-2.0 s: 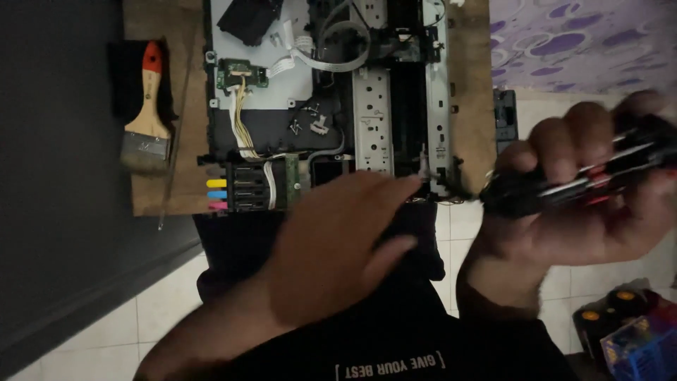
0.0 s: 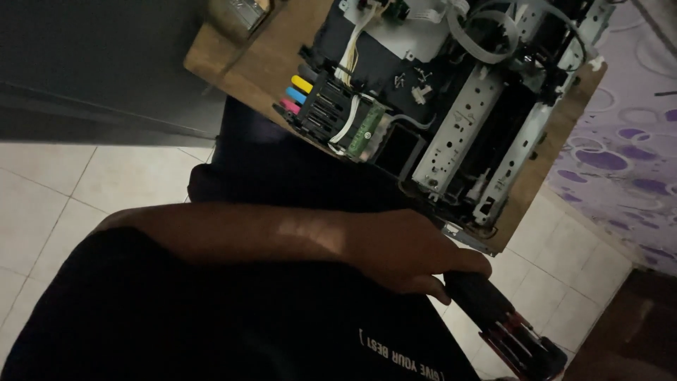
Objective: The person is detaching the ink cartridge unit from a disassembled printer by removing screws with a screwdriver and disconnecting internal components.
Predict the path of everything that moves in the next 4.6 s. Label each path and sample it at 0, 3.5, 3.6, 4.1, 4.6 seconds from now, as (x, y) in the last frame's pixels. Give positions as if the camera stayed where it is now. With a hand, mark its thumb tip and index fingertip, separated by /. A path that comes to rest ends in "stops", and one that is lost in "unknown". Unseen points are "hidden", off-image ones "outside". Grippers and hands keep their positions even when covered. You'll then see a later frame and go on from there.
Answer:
black and red multi-bit screwdriver: (499, 323) (567, 232) (563, 234) (561, 228) (564, 252)
right hand: (669, 313)/(650, 280) (547, 238)/(555, 204) (544, 240)/(555, 206) (543, 234)/(555, 202) (546, 258)/(559, 223)

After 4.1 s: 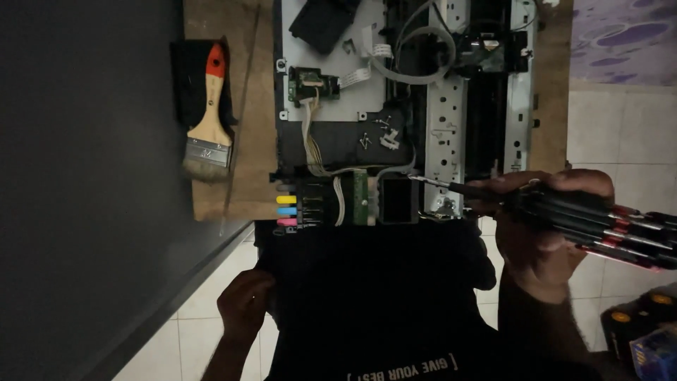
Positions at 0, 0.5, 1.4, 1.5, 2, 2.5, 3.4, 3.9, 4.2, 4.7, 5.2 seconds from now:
black and red multi-bit screwdriver: (571, 217) (590, 242) (634, 265) (635, 269) (626, 275) (594, 256) (655, 240) (622, 262) (606, 249) (643, 226) (606, 149)
left hand: (265, 282)/(272, 281) (262, 280)/(263, 281) (261, 267)/(257, 243) (262, 265)/(255, 244) (265, 273)/(250, 249) (273, 260)/(259, 243) (248, 253)/(234, 278) (280, 239)/(270, 203) (293, 220)/(301, 203) (299, 210)/(302, 209) (291, 205)/(293, 199)
right hand: (553, 237)/(556, 185) (568, 259)/(571, 204) (604, 285)/(599, 215) (599, 289)/(601, 219) (593, 290)/(594, 221) (565, 273)/(576, 213) (640, 260)/(643, 201) (591, 276)/(595, 208) (578, 264)/(581, 203) (625, 255)/(625, 186) (574, 157)/(579, 140)

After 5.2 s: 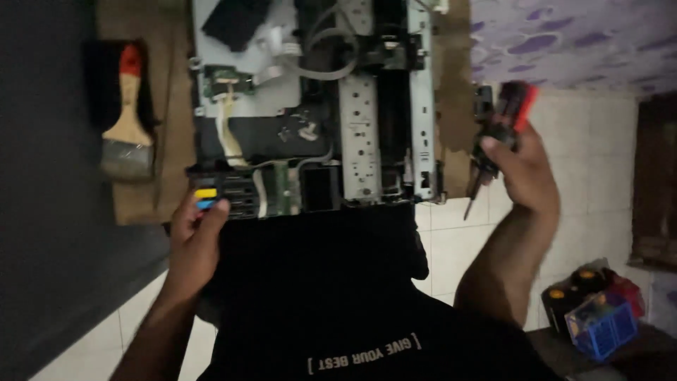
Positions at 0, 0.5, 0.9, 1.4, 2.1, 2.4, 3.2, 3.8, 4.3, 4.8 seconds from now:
black and red multi-bit screwdriver: (500, 132) (453, 96) (447, 94) stops
yellow wire bundle: (230, 129) (230, 129) (230, 129) (230, 129) (230, 129) (230, 129) (230, 129) (236, 148) (245, 151) (252, 154)
left hand: (222, 199)/(225, 194) (226, 201)/(226, 192) (188, 189)/(175, 185) (247, 139)/(224, 146) (235, 138)/(224, 123) (226, 139)/(218, 120) (230, 137)/(217, 138) (227, 146)/(219, 136) (229, 148)/(216, 144) (232, 148)/(220, 141)
right hand: (477, 141)/(482, 127) (428, 105)/(440, 105) (444, 115)/(455, 111) (455, 112)/(455, 119) (455, 112)/(453, 118) (455, 113)/(451, 121) (479, 112)/(476, 116) (245, 138)/(233, 130) (239, 141)/(239, 140) (267, 143)/(252, 138)

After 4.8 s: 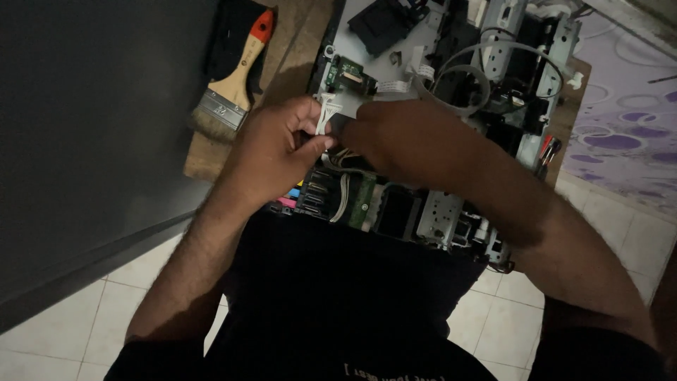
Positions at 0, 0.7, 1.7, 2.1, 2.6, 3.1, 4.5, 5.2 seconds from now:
white cable with connectors: (325, 117) (330, 122) (367, 131) (369, 124) (364, 138) (349, 137) (310, 137) (317, 133)
yellow wire bundle: (344, 155) (349, 160) (363, 175) (361, 175) (362, 177) (362, 175) hidden (347, 155)
left hand: (331, 142)/(322, 131) (334, 143)/(335, 134) (365, 152)/(352, 152) (369, 148)/(353, 154) (354, 158)/(350, 153) (350, 157)/(336, 149) (316, 148)/(302, 154) (329, 155)/(326, 152)
right hand: (363, 150)/(349, 139) (366, 161)/(344, 148) (383, 191)/(383, 186) (383, 190)/(381, 187) (385, 192)/(382, 188) (384, 188)/(378, 185) (363, 170)/(352, 154) (357, 146)/(337, 145)

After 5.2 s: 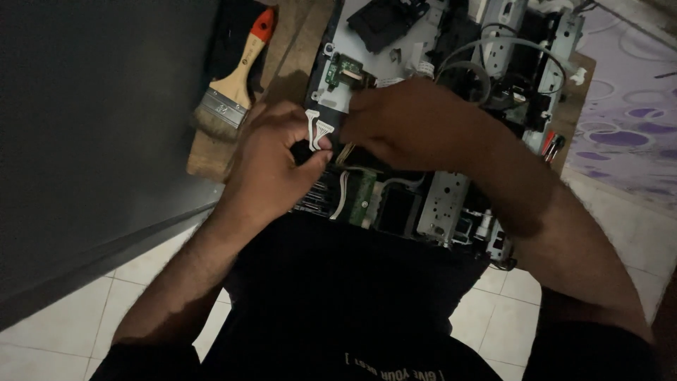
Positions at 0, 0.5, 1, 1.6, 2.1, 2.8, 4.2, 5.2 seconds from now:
white cable with connectors: (316, 130) (319, 130) (320, 130) (323, 128) (323, 127) (314, 124) (317, 122) (331, 114)
yellow wire bundle: (346, 151) (342, 155) (344, 156) hidden hidden (339, 148) (334, 140) (347, 121)
left hand: (328, 152)/(325, 149) (326, 153)/(325, 151) (330, 159)/(322, 152) (333, 158)/(322, 155) (333, 160)/(322, 155) (325, 146)/(319, 141) (325, 148)/(312, 130) (305, 160)/(304, 148)
right hand: (356, 143)/(336, 142) (355, 145)/(344, 137) (356, 146)/(354, 147) (356, 141)/(343, 141) (342, 153)/(349, 145) (351, 148)/(341, 136) (343, 129)/(323, 114) (355, 238)/(370, 168)

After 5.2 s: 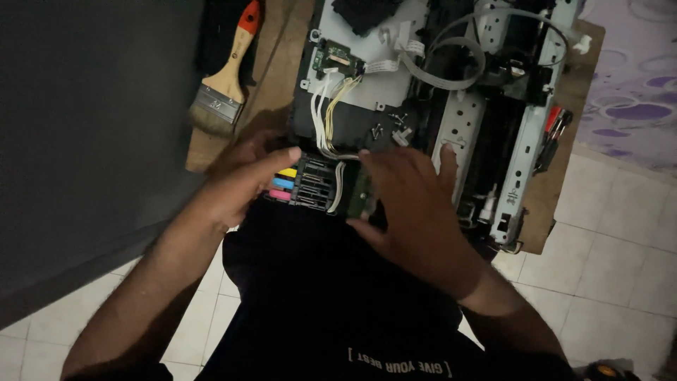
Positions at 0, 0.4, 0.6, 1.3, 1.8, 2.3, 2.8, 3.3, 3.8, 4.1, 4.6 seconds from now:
black ink cartridge unit with coloured tabs: (320, 185) (323, 185) (323, 186) (339, 187) (346, 191) (357, 206) (358, 199) (355, 204) (378, 218) (389, 225) (492, 225)
white cable with connectors: (318, 103) (318, 103) (318, 103) (318, 103) (360, 109) (336, 103) (336, 102) (335, 104) (349, 100) (387, 107) (430, 109)
left hand: (298, 152)/(299, 140) (317, 194)/(280, 124) (312, 198)/(276, 146) (346, 224)/(309, 127) (345, 196)/(307, 111) (363, 203)/(321, 125) (376, 211)/(327, 139) (362, 205)/(326, 140) (384, 218)/(346, 143) (422, 244)/(363, 146) (393, 217)/(398, 180)
right hand: (353, 227)/(363, 156) (351, 225)/(376, 152) (351, 224)/(376, 154) (370, 225)/(419, 138) (402, 242)/(452, 164) (377, 240)/(381, 242) (384, 232)/(383, 213) (389, 238)/(382, 237) (341, 251)/(408, 218) (346, 252)/(418, 179) (444, 272)/(531, 192)

